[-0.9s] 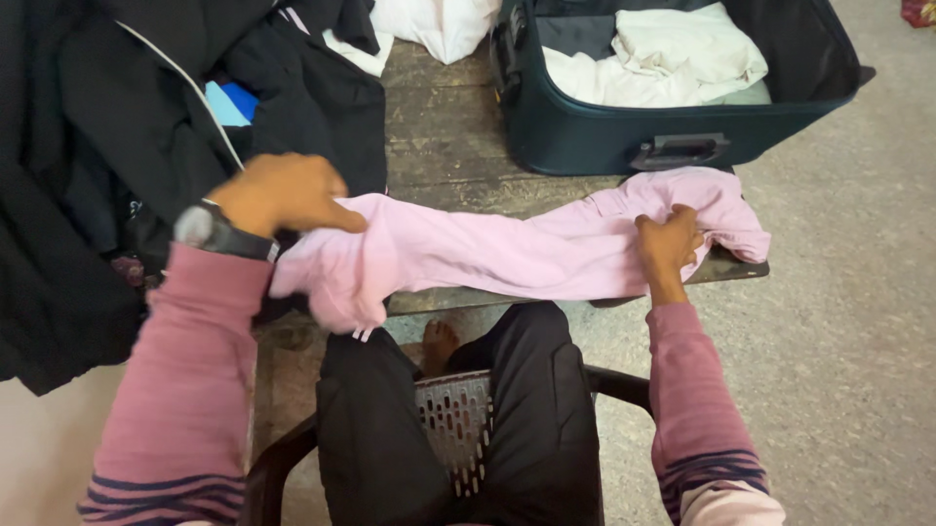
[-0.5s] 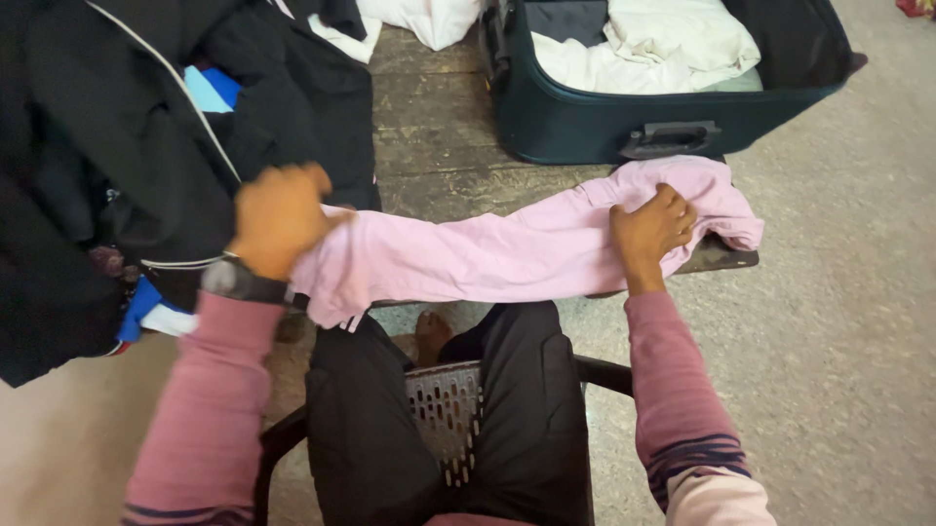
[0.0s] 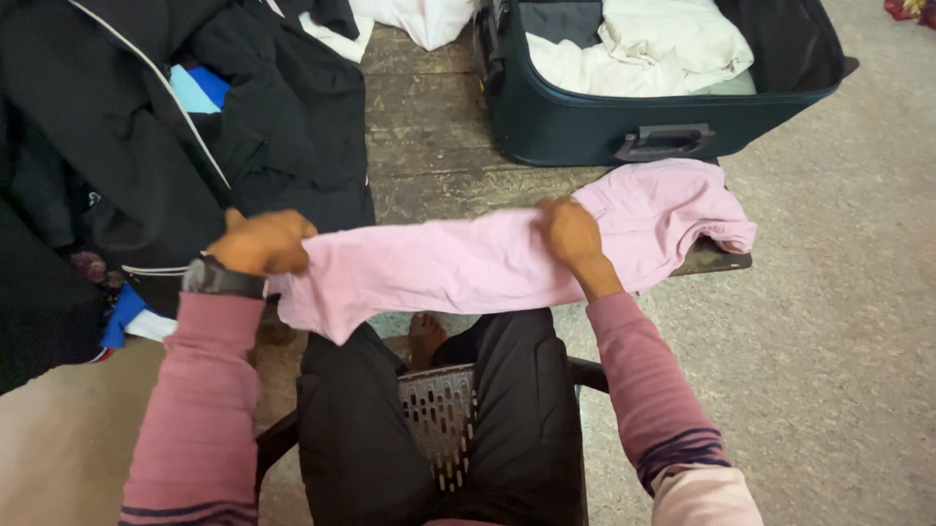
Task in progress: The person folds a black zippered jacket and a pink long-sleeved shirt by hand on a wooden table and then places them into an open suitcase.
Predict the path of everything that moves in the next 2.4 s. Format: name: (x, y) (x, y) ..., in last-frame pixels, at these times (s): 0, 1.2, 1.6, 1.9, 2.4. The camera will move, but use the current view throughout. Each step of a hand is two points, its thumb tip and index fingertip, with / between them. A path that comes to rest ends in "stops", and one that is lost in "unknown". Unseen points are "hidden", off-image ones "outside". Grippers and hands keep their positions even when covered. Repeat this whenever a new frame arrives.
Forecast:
pink long-sleeved shirt: (519, 260) (533, 237) (538, 236) (545, 243) (539, 245)
left hand: (298, 269)/(308, 244) (429, 263)/(424, 242) (329, 230)/(300, 185) (312, 223)/(272, 186) (265, 207)/(239, 195)
right hand: (540, 219)/(540, 194) (457, 256)/(455, 227) (642, 194)/(651, 199) (608, 199)/(626, 196) (601, 195)/(615, 193)

